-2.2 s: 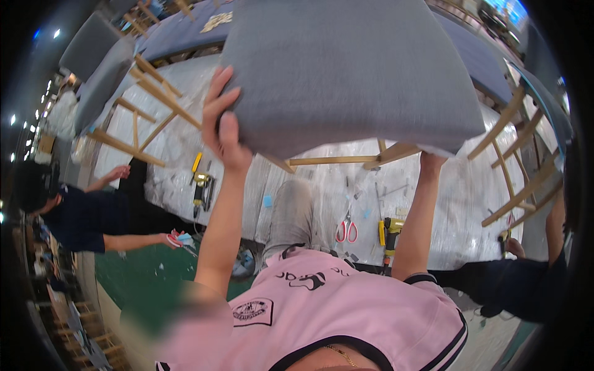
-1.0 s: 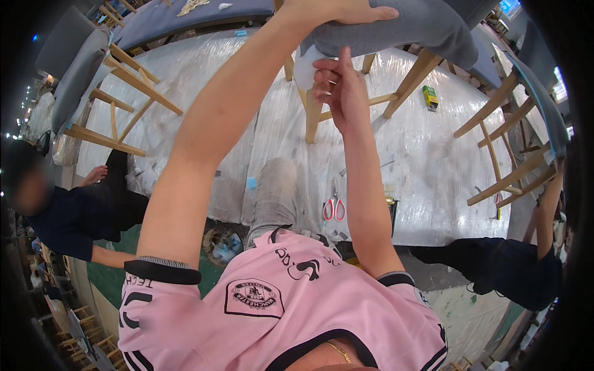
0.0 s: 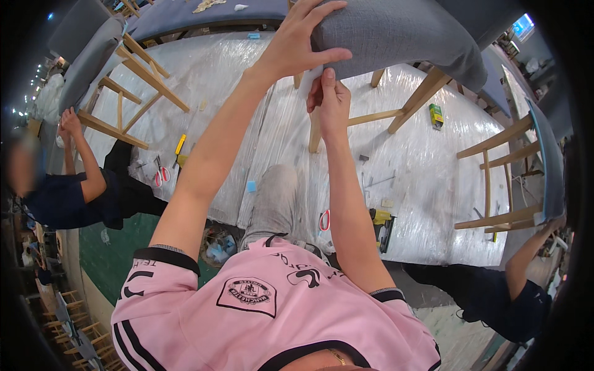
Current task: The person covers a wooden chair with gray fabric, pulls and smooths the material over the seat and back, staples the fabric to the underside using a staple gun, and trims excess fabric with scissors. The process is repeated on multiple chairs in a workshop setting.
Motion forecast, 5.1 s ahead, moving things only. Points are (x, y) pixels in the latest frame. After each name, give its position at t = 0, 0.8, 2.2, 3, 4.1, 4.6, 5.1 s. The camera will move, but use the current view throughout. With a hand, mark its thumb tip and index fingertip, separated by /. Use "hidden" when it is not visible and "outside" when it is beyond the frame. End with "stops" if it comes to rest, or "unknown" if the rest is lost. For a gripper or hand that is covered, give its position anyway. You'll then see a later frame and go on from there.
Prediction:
wooden chair with gray fabric cover: (390, 46) (365, 21) (393, 36) (394, 47) (372, 52) (377, 53) (381, 51)
yellow-handled screwdriver: (365, 192) (365, 192) (365, 192) hidden (362, 203) (371, 140) (358, 101)
left hand: (350, 53)/(346, 3) (422, 60)/(409, 15) (351, 63)/(347, 18) (348, 53)/(344, 46) (339, 57)/(341, 43) (349, 55)/(344, 50) (344, 62)/(343, 53)
right hand: (333, 70)/(313, 94) (342, 71)/(322, 88) (313, 148)/(317, 155) (349, 70)/(348, 60) (357, 210)/(361, 209) (365, 158)/(360, 153) (356, 114)/(352, 115)

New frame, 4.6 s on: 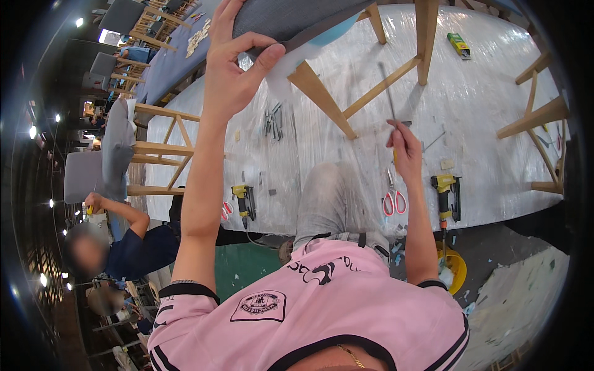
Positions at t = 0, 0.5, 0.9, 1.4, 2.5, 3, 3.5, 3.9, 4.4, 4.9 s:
wooden chair with gray fabric cover: (316, 28) (322, 22) (331, 7) outside outside outside (284, 0) outside outside outside
yellow-handled screwdriver: (392, 111) (344, 81) (328, 65) (321, 62) hidden hidden hidden hidden (290, 103) (344, 117)
left hand: (286, 53)/(281, 49) (290, 59)/(285, 51) (294, 72)/(289, 60) (292, 23)/(266, 2) (285, 25)/(263, 4) (275, 14)/outside (276, 16)/(250, 1) (278, 17)/(255, 2) (293, 22)/(256, 3) (290, 19)/outside
right hand: (394, 134)/(388, 129) (356, 95)/(355, 97) (342, 79)/(343, 85) (335, 70)/(337, 76) (350, 51)/(360, 52) (349, 50)/(361, 51) (350, 49)/(367, 49) (340, 69)/(344, 75) (319, 87)/(321, 104) (356, 128)/(358, 137)

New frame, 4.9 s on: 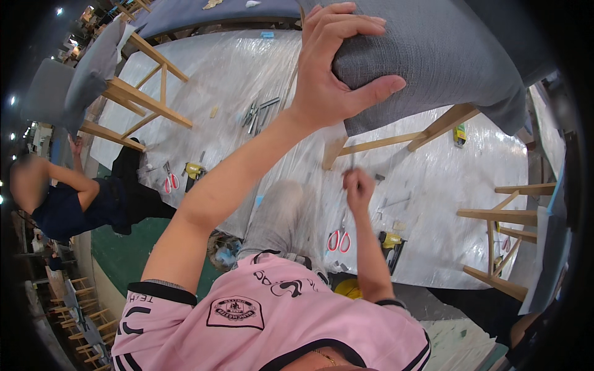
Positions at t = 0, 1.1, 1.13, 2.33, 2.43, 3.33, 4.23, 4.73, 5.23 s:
wooden chair with gray fabric cover: (427, 65) (402, 58) (401, 56) (399, 57) (392, 63) (375, 44) (397, 70) (390, 69) (396, 68)
yellow-handled screwdriver: (353, 169) (363, 199) stops
left hand: (395, 80)/(379, 24) (332, 87)/(336, 99) (331, 87)/(334, 99) outside outside (375, 95)/(302, 35) (379, 102)/(311, 36) (368, 103)/(308, 34) (375, 116)/(318, 45)
right hand: (348, 173)/(343, 180) (365, 112)/(338, 138) (363, 113)/(338, 139) (349, 116)/(332, 144) (350, 119)/(334, 146) (353, 119)/(362, 132) (286, 103)/(271, 27) (345, 85)/(325, 56) (475, 68)/(456, 41)

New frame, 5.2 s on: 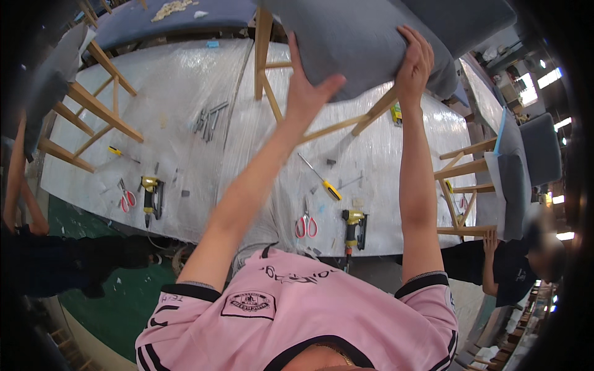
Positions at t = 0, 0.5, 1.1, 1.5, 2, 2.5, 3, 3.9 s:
wooden chair with gray fabric cover: (357, 51) (368, 70) (372, 66) (370, 68) (364, 79) (371, 71) (353, 67) (354, 70)
yellow-handled screwdriver: (321, 178) (321, 178) (321, 178) (321, 178) (321, 178) (321, 178) (328, 182) (359, 135)
left hand: (348, 82)/(293, 37) (378, 121)/(324, 64) (367, 116)/(318, 64) (346, 115)/(325, 97) (348, 113)/(353, 113) (375, 111)/(352, 85) (321, 100)/(323, 81) (331, 100)/(318, 75)
right hand: (414, 46)/(399, 30) (386, 116)/(367, 122) (373, 118)/(357, 128) (367, 123)/(348, 140) (368, 126)/(351, 144) (370, 128)/(354, 146) (322, 168)/(325, 166) (360, 147)/(353, 147)

